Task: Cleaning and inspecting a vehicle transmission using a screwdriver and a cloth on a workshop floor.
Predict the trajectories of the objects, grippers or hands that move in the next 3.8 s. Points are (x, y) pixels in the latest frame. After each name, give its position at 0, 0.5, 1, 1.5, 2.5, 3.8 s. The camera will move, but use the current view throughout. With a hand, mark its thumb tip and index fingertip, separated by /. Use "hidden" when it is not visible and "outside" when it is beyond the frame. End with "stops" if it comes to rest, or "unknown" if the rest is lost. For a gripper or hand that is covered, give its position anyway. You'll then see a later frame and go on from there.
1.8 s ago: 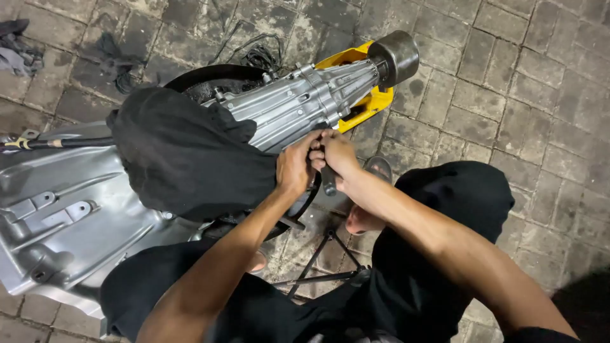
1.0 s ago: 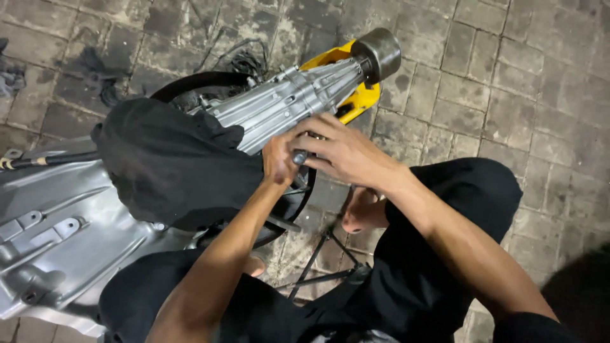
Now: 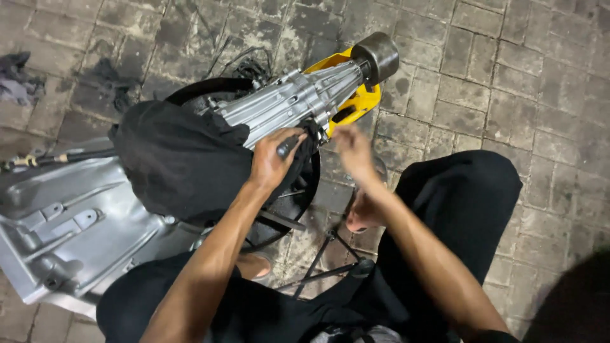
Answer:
black-handled screwdriver: (294, 142) (299, 154) (275, 162) (281, 151) (280, 149) (284, 157)
left hand: (304, 137)/(306, 135) (315, 155)/(305, 144) (285, 158)/(270, 177) (280, 168)/(270, 157) (274, 162)/(269, 148) (281, 174)/(275, 159)
right hand: (340, 134)/(334, 131) (301, 142)/(284, 156) (278, 155)/(269, 161) (314, 127)/(319, 132) (297, 138)/(299, 139) (305, 118)/(294, 144)

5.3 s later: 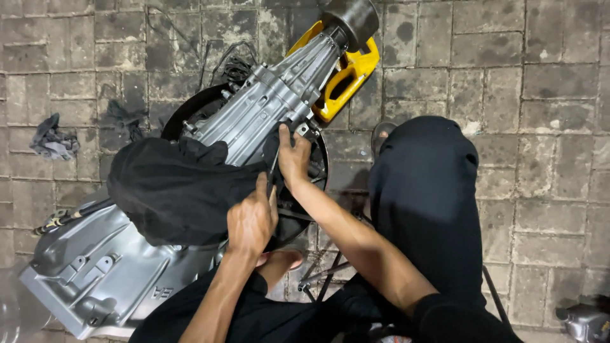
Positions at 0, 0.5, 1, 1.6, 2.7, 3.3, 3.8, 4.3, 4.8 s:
black-handled screwdriver: (271, 171) (268, 175) (268, 177) (260, 168) (256, 160) (259, 137) (267, 163) (282, 212) (227, 206)
large black cloth: (189, 191) (190, 189) (189, 190) (189, 191) (187, 190) (186, 191) (189, 188) (197, 192) (209, 186)
left hand: (273, 191)/(262, 175) (271, 192)/(261, 175) (270, 190)/(261, 172) (259, 184)/(254, 169) (252, 175)/(246, 163) (262, 145)/(253, 144) (268, 177)/(259, 170) (278, 239)/(272, 209) (214, 230)/(215, 205)
right hand: (285, 129)/(280, 143) (284, 129)/(279, 139) (285, 126)/(283, 135) (286, 127)/(283, 136) (286, 127)/(281, 135) (277, 117)/(276, 128) (286, 141)/(276, 148) (316, 162)/(305, 171) (321, 165)/(321, 160)

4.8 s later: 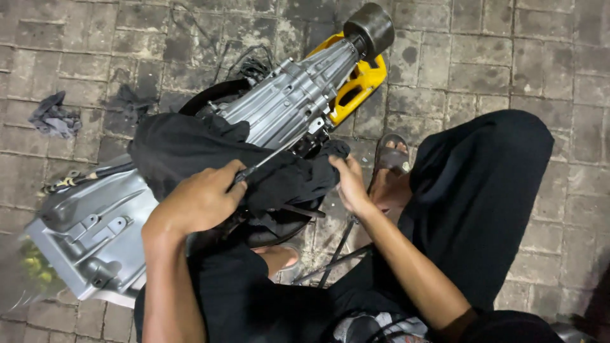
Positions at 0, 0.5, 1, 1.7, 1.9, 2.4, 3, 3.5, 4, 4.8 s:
black-handled screwdriver: (253, 169) (240, 152) (244, 161) (248, 156) (251, 162) (257, 144) (272, 129) (277, 137) (251, 141) (254, 141)
large black cloth: (221, 165) (213, 161) (211, 160) (210, 156) (213, 158) (215, 165) (218, 168) (219, 161) (210, 160) (211, 162)
left hand: (242, 186)/(239, 169) (239, 165)/(232, 155) (234, 174)/(229, 165) (240, 174)/(235, 160) (238, 177)/(234, 164) (265, 152)/(254, 149) (278, 155)/(272, 145) (279, 158)/(265, 148) (251, 161)/(238, 151) (252, 155)/(235, 145)
right hand: (331, 156)/(330, 152) (324, 125)/(336, 118) (314, 133)/(308, 112) (307, 120)/(306, 110) (294, 165)/(293, 148) (336, 153)/(335, 146) (342, 191)/(336, 186) (338, 137)/(356, 132) (310, 146)/(307, 127) (316, 137)/(323, 128)

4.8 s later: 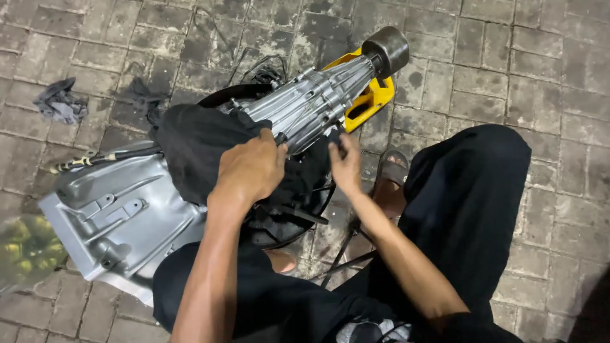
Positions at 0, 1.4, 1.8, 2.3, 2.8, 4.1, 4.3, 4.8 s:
black-handled screwdriver: (284, 136) (286, 142) (284, 142) (283, 136) (293, 133) (368, 94) (350, 103) (312, 135)
left hand: (282, 148)/(263, 139) (282, 154)/(269, 141) (279, 154)/(265, 142) (281, 145)/(263, 143) (298, 142)/(277, 137) (256, 150)/(250, 146) (257, 148)/(251, 144) (252, 156)/(253, 148)
right hand: (332, 144)/(339, 137) (314, 157)/(326, 129) (315, 168)/(325, 139) (315, 221)/(329, 218) (313, 186)/(324, 181) (335, 101)/(338, 118) (325, 108)/(337, 123) (321, 129)/(330, 133)

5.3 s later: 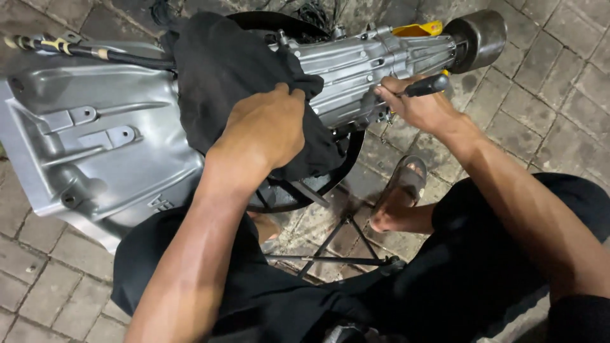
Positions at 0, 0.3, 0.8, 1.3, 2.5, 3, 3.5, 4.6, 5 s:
black-handled screwdriver: (410, 91) (434, 88) (413, 111) (426, 128) (517, 82) (462, 100) (417, 105) (443, 97) (410, 115)
left hand: (283, 118)/(292, 103) (284, 116)/(292, 102) (283, 119)/(289, 103) (285, 121)/(292, 102) (414, 126)/(411, 125) (320, 106)/(357, 102) (297, 110)/(281, 81) (298, 103)/(284, 85) (296, 105)/(285, 86)
right hand: (380, 92)/(390, 102) (386, 88)/(391, 104) (383, 97)/(393, 108) (383, 101)/(391, 116) (462, 77)/(439, 99) (445, 93)/(437, 107) (405, 96)/(410, 108) (449, 81)/(433, 97) (401, 103)/(407, 119)

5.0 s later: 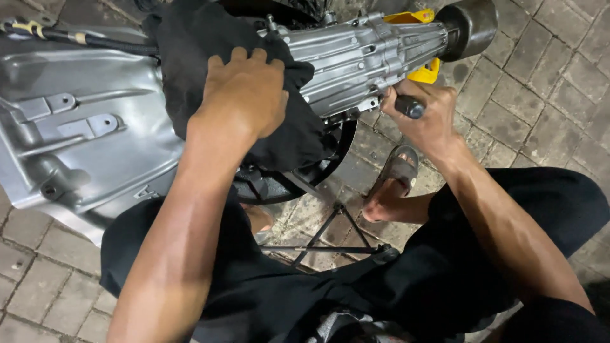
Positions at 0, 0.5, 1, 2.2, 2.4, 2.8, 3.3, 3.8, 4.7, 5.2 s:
black-handled screwdriver: (400, 103) (384, 143) (411, 132) (404, 37) (414, 38) (426, 49) (386, 30) (417, 36) (416, 53) (415, 33)
left hand: (285, 92)/(274, 72) (267, 105)/(280, 77) (282, 96)/(280, 81) (284, 92)/(276, 80) stops
right hand: (392, 90)/(397, 107) (379, 134)/(380, 141) (418, 126)/(398, 140) (397, 32)/(394, 54) (421, 17)/(408, 43) (421, 42)/(411, 64) (379, 21)/(379, 45) (414, 29)/(407, 55) (410, 60)/(404, 71) (407, 27)/(406, 57)

